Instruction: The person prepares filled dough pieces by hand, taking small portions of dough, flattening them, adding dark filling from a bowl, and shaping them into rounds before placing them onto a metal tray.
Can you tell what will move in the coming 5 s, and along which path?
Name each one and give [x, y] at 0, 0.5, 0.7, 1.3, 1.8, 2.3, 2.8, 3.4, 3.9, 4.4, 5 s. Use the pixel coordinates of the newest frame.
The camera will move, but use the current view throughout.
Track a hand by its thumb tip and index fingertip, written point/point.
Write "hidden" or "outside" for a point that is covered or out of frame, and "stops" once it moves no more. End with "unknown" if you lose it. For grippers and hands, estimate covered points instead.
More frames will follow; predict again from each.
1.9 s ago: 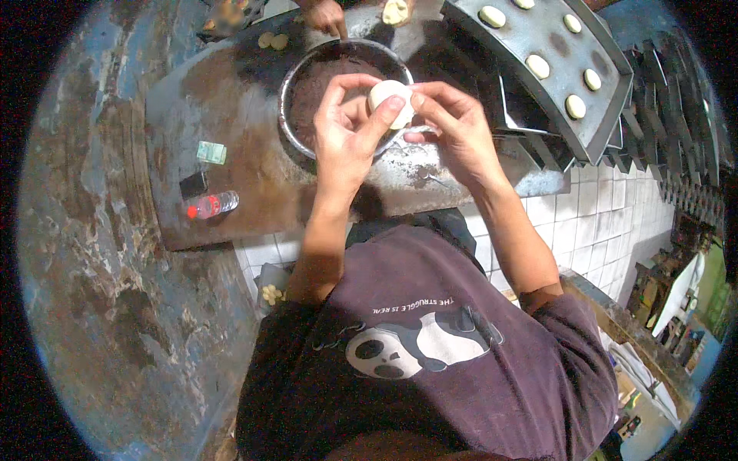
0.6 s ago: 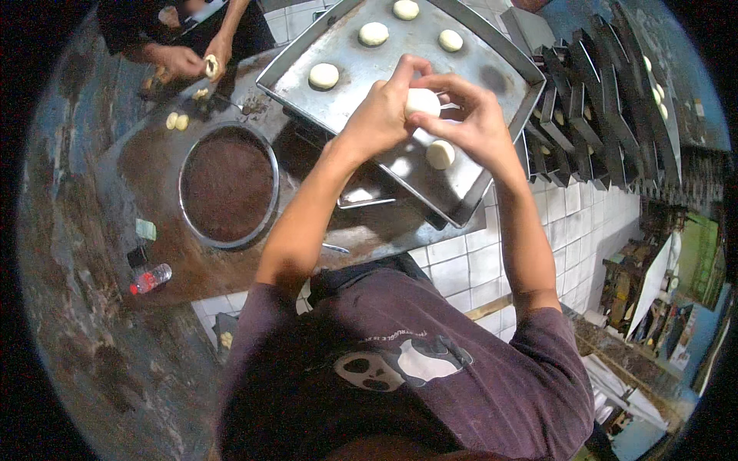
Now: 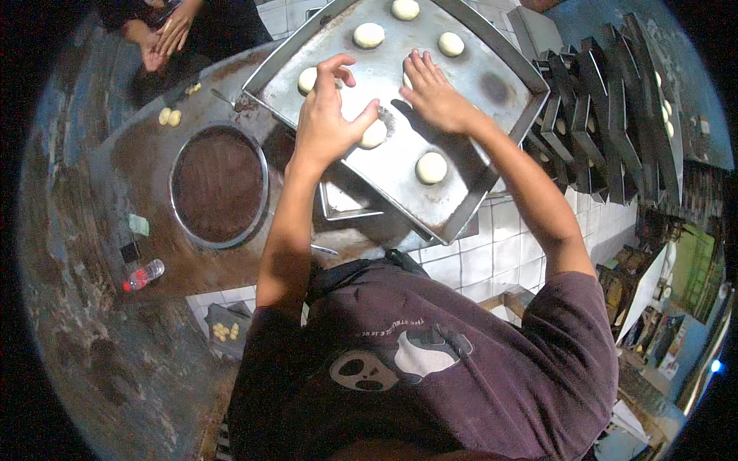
pale dough piece: [411, 81] [428, 78] [428, 78] [428, 78] [428, 78] [428, 78] [428, 78] [428, 78] hidden hidden hidden
metal baking tray: [398, 106] [398, 106] [401, 101] [505, 133] [427, 89] [399, 108] [399, 108] [399, 108] hidden hidden hidden
pale dough piece: hidden hidden hidden [427, 152] [351, 195] [264, 206] [161, 253] [234, 246] [190, 275] [186, 282] [183, 275]
metal spoon: [324, 249] [324, 249] [324, 249] [324, 249] [324, 249] [324, 249] [324, 249] [324, 249] [255, 238] [212, 206] [213, 232]
left hand: [375, 105]/[347, 60] [359, 135]/[361, 118] [343, 164]/[339, 150] [451, 86]/[435, 62] [391, 145]/[387, 124] [218, 165]/[266, 187] [129, 237]/[154, 237] [249, 268]/[235, 236] [197, 276]/[192, 270] [198, 280]/[189, 274] [196, 275]/[186, 268]
right hand: [406, 85]/[414, 59] [464, 43]/[440, 30] [557, 134]/[486, 97] [417, 160]/[416, 138] [360, 193]/[351, 180] [278, 222]/[277, 200] [151, 222]/[163, 222] [256, 219]/[273, 210] [271, 245]/[259, 229] [220, 205]/[209, 198] [220, 232]/[217, 232]

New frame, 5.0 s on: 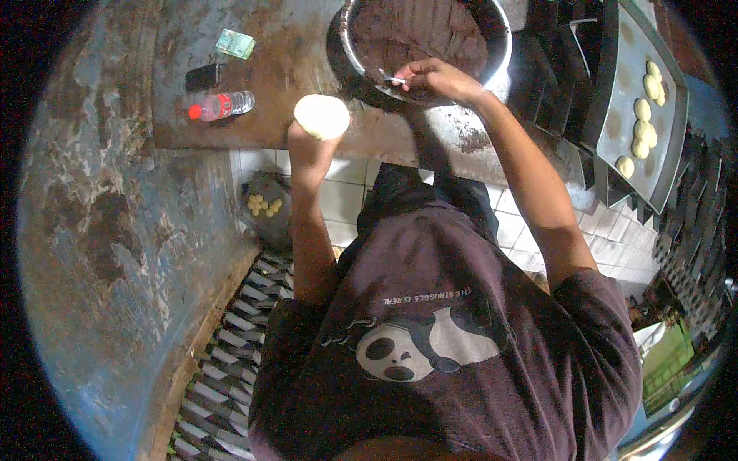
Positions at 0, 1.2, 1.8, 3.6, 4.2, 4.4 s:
pale dough piece: [322, 116] [485, 131] [501, 123] [653, 158] [612, 128] [617, 127]
metal spoon: [392, 80] hidden [489, 158] stops
left hand: [346, 122]/[332, 109] [470, 149]/[476, 114] [478, 87]/[495, 90] [643, 160]/[661, 133] [593, 135]/[609, 87] [587, 127]/[599, 83]
right hand: [410, 85]/[397, 82] [489, 137]/[496, 103] [499, 135]/[512, 95] [656, 187]/[666, 159] [597, 135]/[605, 100] [630, 114]/[609, 87]

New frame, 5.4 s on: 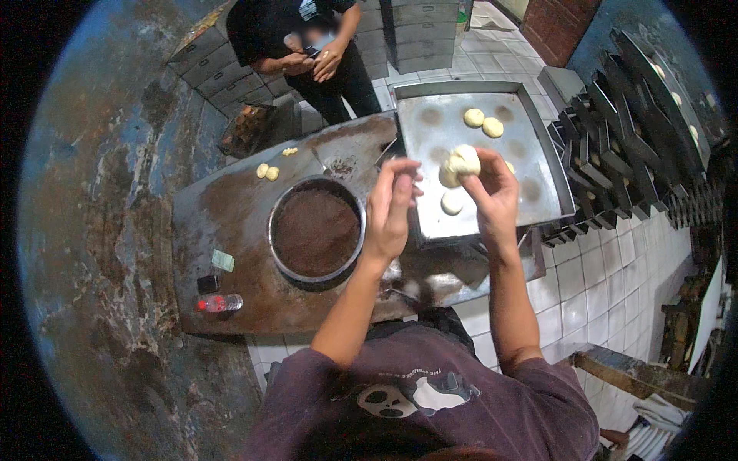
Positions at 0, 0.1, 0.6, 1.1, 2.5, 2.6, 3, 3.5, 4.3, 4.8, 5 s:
metal spoon: [404, 296] [404, 296] [404, 296] [404, 296] [404, 296] [403, 296] [399, 297] [316, 256] [291, 273] [388, 272] hidden
pale dough piece: [460, 164] [432, 158] [375, 238] [348, 272] [371, 305] [361, 304] [304, 306] [263, 292] [280, 284] [316, 281] [331, 287]
left hand: [410, 178]/[414, 166] [407, 170]/[396, 164] [188, 227]/[211, 227] [214, 250]/[235, 253] [359, 282]/[360, 263] [379, 301]/[367, 273] [310, 312]/[310, 299] [273, 295]/[274, 285] [298, 285]/[288, 274] [331, 278]/[326, 271] [349, 288]/[340, 281]
right hand: [462, 175]/[467, 152] [435, 172]/[446, 146] [387, 239]/[392, 210] [360, 270]/[359, 246] [365, 279]/[362, 281] [362, 278]/[362, 274] [405, 304]/[403, 291] [329, 258]/[321, 250] [315, 274]/[307, 269] [402, 281]/[401, 275] [385, 288]/[383, 269]

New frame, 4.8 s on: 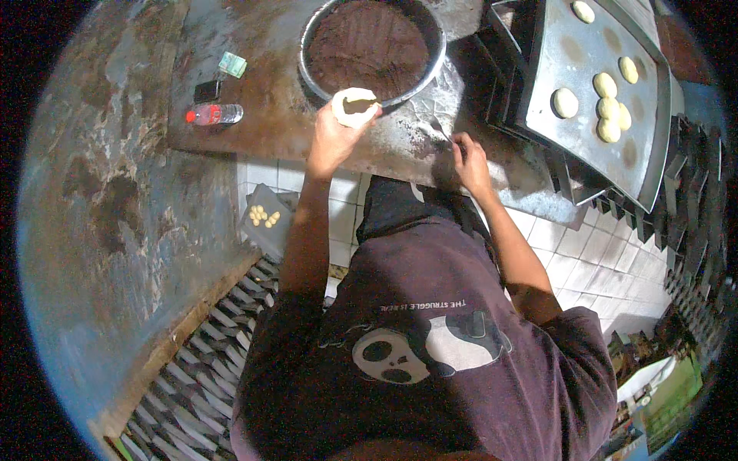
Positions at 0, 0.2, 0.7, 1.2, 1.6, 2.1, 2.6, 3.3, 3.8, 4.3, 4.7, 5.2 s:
metal spoon: [443, 130] hidden hidden hidden hidden hidden hidden [460, 161] stops
pale dough piece: [355, 106] [375, 120] [367, 140] [261, 159] [240, 149] [250, 112] [524, 112] [594, 70] [559, 48] [570, 46] stops
left hand: [376, 109]/[370, 97] [397, 131]/[387, 117] [382, 165]/[388, 124] [271, 134]/[292, 117] [250, 145]/[262, 124] [258, 106]/[258, 77] [571, 165]/[578, 66] [584, 85]/[590, 40] [449, 90]/[411, 39] [466, 89]/[431, 40] [493, 90]/[471, 42] [554, 68]/[556, 56]
right hand: [452, 148]/[452, 140] [437, 148]/[443, 125] [384, 134]/[387, 117] [261, 186]/[247, 143] [250, 166]/[237, 125] [296, 109]/[302, 90] [520, 125]/[507, 90] [591, 82]/[593, 60] [551, 42]/[554, 25] [599, 31]/[582, 16] [617, 133]/[614, 110] [617, 119]/[615, 97]

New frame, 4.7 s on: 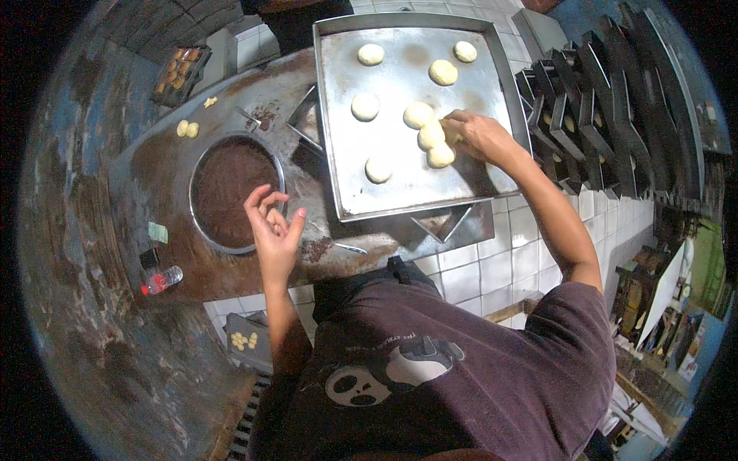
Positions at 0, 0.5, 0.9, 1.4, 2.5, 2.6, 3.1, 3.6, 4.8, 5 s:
metal spoon: [349, 248] [349, 248] [349, 248] hidden [248, 230] [253, 230] [250, 228] [246, 230] hidden hidden
pale dough piece: [451, 130] [401, 149] [198, 245] [178, 283] [188, 289] [189, 289] [190, 281] [194, 285] [211, 266] [207, 280]
left hand: [302, 211]/[268, 186] [308, 184]/[317, 161] [168, 217]/[209, 224] [183, 256]/[194, 236] [197, 288]/[190, 282] [199, 288]/[192, 282] [206, 280]/[195, 271] [208, 286]/[197, 277] [229, 270]/[224, 258] [232, 283]/[228, 263]
right hand: [461, 143]/[447, 124] [414, 159]/[408, 134] [211, 240]/[220, 229] [161, 256]/[178, 257] [265, 224]/[260, 215] [269, 225]/[265, 216] [264, 228]/[262, 216] [257, 231]/[257, 223] [266, 269]/[271, 236] [213, 302]/[192, 260]

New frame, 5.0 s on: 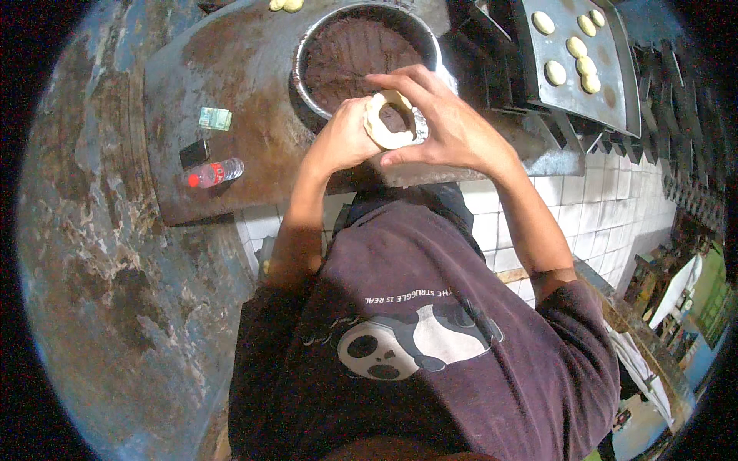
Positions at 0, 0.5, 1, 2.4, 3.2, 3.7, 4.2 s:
pale dough piece: [392, 119] [357, 99] [349, 109] [659, 81] [643, 81] [610, 53] [605, 53]
left hand: [401, 140]/[395, 116] [378, 99]/[384, 84] [358, 96]/[374, 85] [641, 90]/[633, 63] [631, 91]/[633, 63] [600, 58]/[591, 13] [565, 66]/[549, 28]
right hand: [390, 153]/[380, 84] [390, 95]/[379, 63] [383, 100]/[377, 77] [605, 76]/[596, 49] [640, 96]/[638, 73] [596, 56]/[602, 45] [589, 57]/[593, 38]

